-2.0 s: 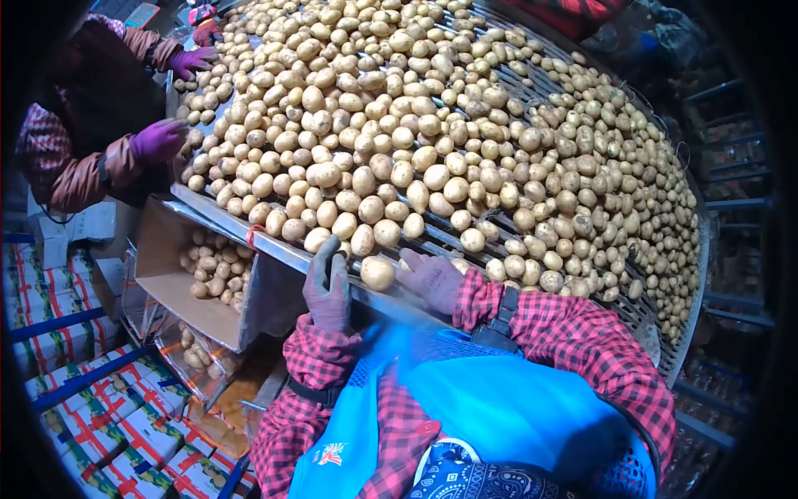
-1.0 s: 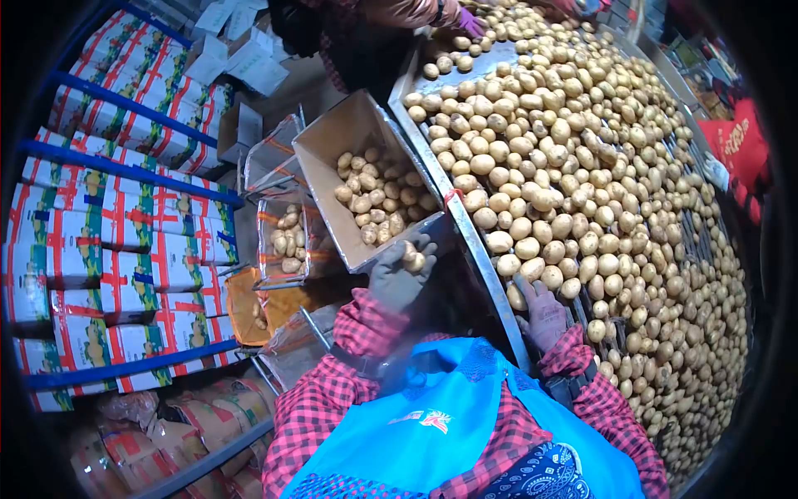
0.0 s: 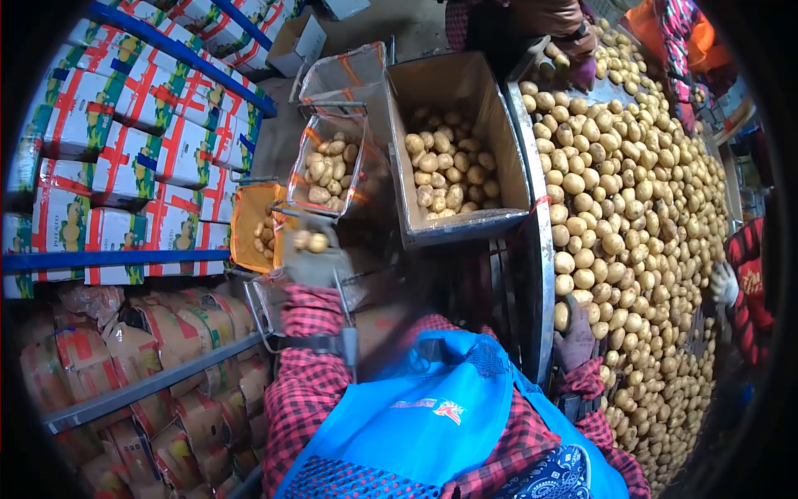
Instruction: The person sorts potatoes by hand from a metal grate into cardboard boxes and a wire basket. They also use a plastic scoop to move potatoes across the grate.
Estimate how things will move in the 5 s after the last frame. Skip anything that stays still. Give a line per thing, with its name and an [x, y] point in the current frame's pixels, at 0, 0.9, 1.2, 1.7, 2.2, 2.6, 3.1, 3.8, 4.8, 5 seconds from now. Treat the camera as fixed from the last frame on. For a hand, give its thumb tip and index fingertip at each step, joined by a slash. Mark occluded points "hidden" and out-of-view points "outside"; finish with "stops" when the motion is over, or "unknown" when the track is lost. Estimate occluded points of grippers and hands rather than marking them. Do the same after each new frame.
pair of small potatoes: [311, 241] [312, 94] hidden hidden hidden hidden hidden hidden hidden hidden
large round pale potato: [561, 317] [560, 316] [567, 315] [545, 308] hidden hidden hidden hidden hidden hidden
small yellow potatoes: hidden hidden hidden hidden hidden hidden hidden hidden [576, 321] [538, 285]
left hand: [285, 231]/[297, 222] [279, 111]/[306, 111] [490, 208]/[519, 218] [551, 276]/[571, 296] [351, 193]/[342, 184] [562, 225]/[564, 200] [578, 266]/[591, 247] [578, 267]/[592, 249] [577, 293]/[589, 300] [534, 293]/[546, 264]
right hand: [553, 336]/[570, 295] [551, 331]/[571, 295] [556, 330]/[576, 301] [630, 375]/[645, 359] [637, 406]/[647, 411] [625, 367]/[642, 364] [636, 396]/[645, 389] [614, 406]/[632, 398] [608, 371]/[622, 352] [595, 361]/[607, 341]

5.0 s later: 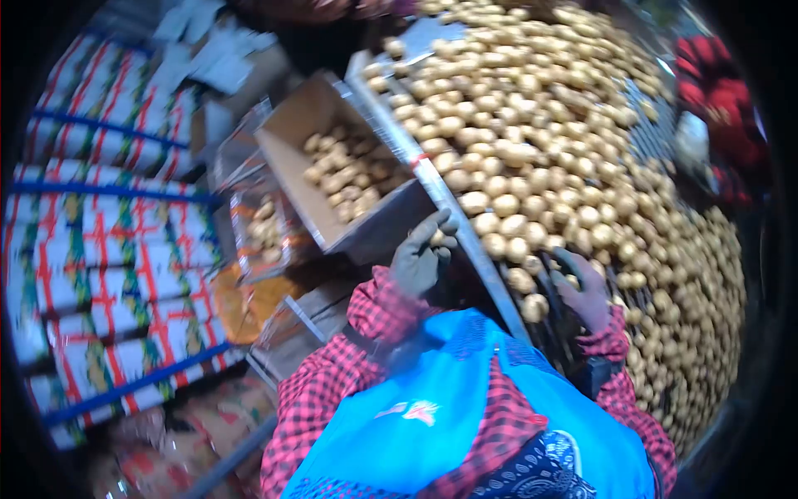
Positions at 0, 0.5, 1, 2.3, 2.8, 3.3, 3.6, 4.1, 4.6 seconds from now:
round speckled potato: [534, 307] [534, 307] [534, 307] [486, 260] [466, 261] hidden hidden hidden hidden
oval blemished potato: hidden hidden [574, 319] [574, 319] [574, 319] [574, 319] [574, 319] [539, 292] [514, 275]
oval yellow potato: hidden hidden hidden hidden hidden [580, 374] [580, 374] [549, 316] [526, 295]
left hand: [440, 249]/[440, 216] [226, 323]/[222, 320] [445, 212]/[440, 187] [503, 258]/[511, 234] [448, 227]/[507, 244] [346, 186]/[345, 166] [408, 182]/[421, 167] [458, 206]/[467, 197] [514, 259]/[522, 251]
right hand: [554, 280]/[558, 253] [566, 268]/[569, 243] [621, 262]/[649, 254] [602, 243]/[628, 227] [614, 164]/[629, 152] [661, 369]/[671, 375] [612, 335]/[635, 335] [558, 324]/[565, 299] [529, 298]/[534, 274]

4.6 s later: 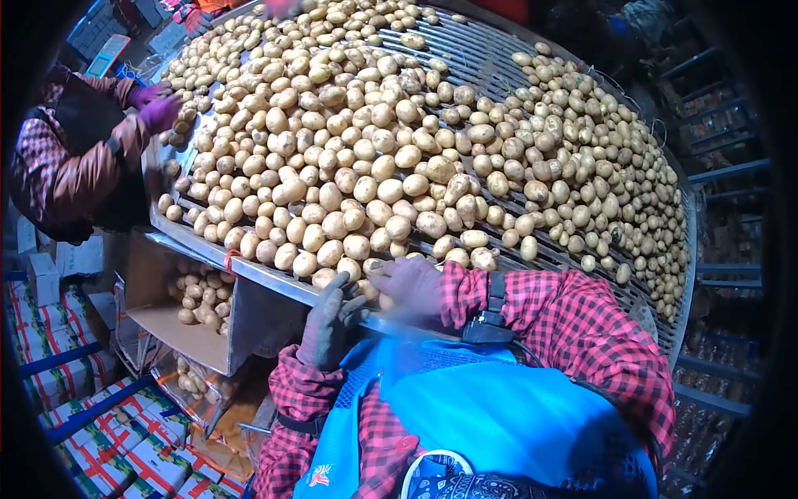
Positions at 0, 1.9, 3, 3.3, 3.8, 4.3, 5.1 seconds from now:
oval blemished potato: [368, 289] [261, 323] hidden hidden hidden hidden hidden
oval yellow potato: [387, 301] [278, 313] hidden hidden hidden hidden hidden
left hand: [332, 294]/[346, 274] [244, 327]/[263, 293] [184, 325]/[176, 317] [279, 237]/[262, 219] stops
right hand: [389, 302]/[380, 279] [358, 303]/[348, 289] [424, 206]/[435, 170] [385, 160]/[394, 121] [435, 64]/[438, 42] [501, 133]/[512, 124] [470, 100]/[483, 84]

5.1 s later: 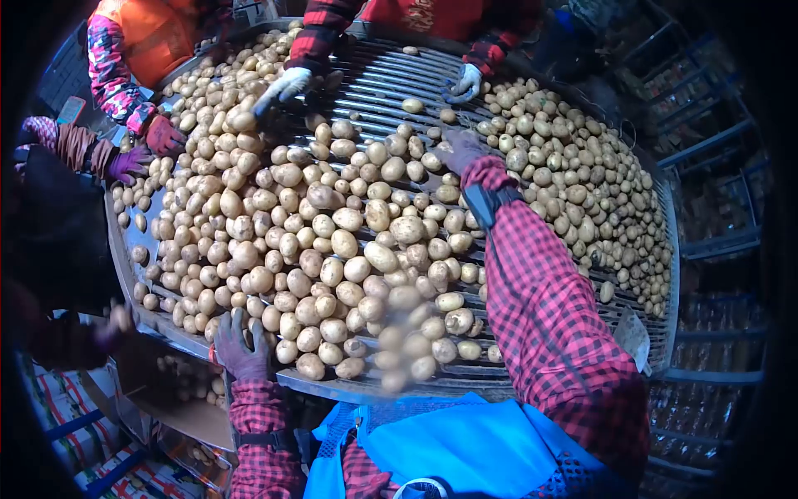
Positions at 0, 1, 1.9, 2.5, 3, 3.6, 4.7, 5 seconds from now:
brown spotted potato: hidden hidden [341, 377] [269, 412] [194, 468] hidden hidden hidden
left hand: [256, 326]/[237, 312] [258, 330]/[240, 316] [240, 380]/[227, 370] [239, 400]/[265, 382] [193, 477]/[194, 459] [278, 341]/[264, 326] stops
right hand: [429, 151]/[442, 129] [399, 253]/[385, 218] [325, 386]/[300, 357] [305, 337]/[282, 355] [335, 322]/[317, 330] [423, 277]/[449, 243] [502, 229]/[526, 212] [434, 285]/[433, 255]

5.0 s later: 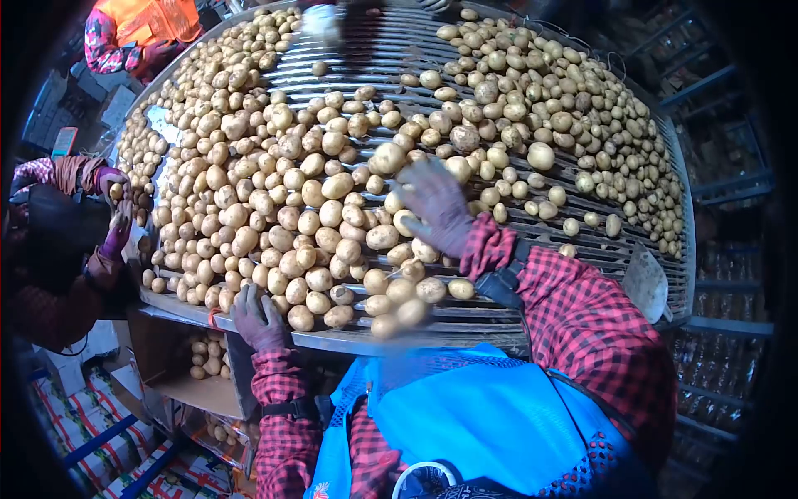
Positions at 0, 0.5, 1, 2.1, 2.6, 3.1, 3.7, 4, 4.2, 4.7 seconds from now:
handful of small potatoes: hidden hidden hidden [325, 323] [322, 320] [304, 323] [248, 404] [204, 437] hidden hidden
left hand: [264, 299]/[253, 285] [271, 300]/[257, 287] [330, 319]/[332, 288] [315, 328]/[323, 292] [309, 314]/[322, 287] [279, 311]/[310, 285] [229, 409]/[232, 386] [194, 449]/[197, 430] [171, 432]/[180, 417] [275, 293]/[263, 274]
right hand: [409, 220]/[402, 189] [380, 211]/[378, 209] [366, 249]/[349, 228] [411, 191]/[409, 170] [458, 272]/[451, 251] [359, 272]/[346, 249] [313, 315]/[297, 301] [297, 324]/[283, 311] [326, 305]/[313, 288] [441, 225]/[456, 183]

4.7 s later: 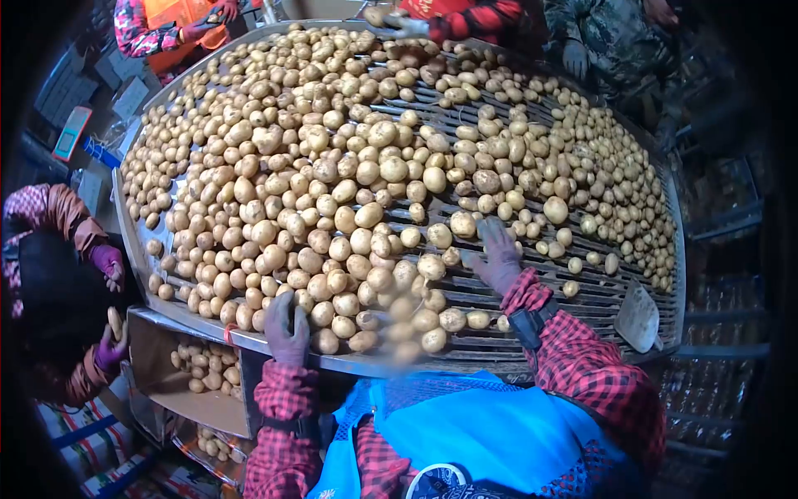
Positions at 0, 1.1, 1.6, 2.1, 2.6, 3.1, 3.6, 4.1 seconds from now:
large pale yellow potato: hidden hidden hidden [346, 299] [308, 380] [289, 410] [245, 420] hidden
large round tan potato: hidden hidden hidden [377, 313] [331, 318] [281, 377] [222, 401] hidden
left hand: [303, 314]/[292, 294] [298, 309]/[290, 296] [296, 311]/[288, 297] [288, 327]/[281, 305] [316, 370]/[298, 336] [271, 410]/[261, 367] [218, 421]/[221, 395] [190, 451]/[192, 443]
right hand: [464, 260]/[480, 222] [380, 126]/[380, 114] [369, 152]/[375, 127] [360, 296]/[336, 290] [336, 279]/[311, 304] [332, 290]/[304, 315] [325, 300]/[306, 319] [410, 245]/[394, 239]

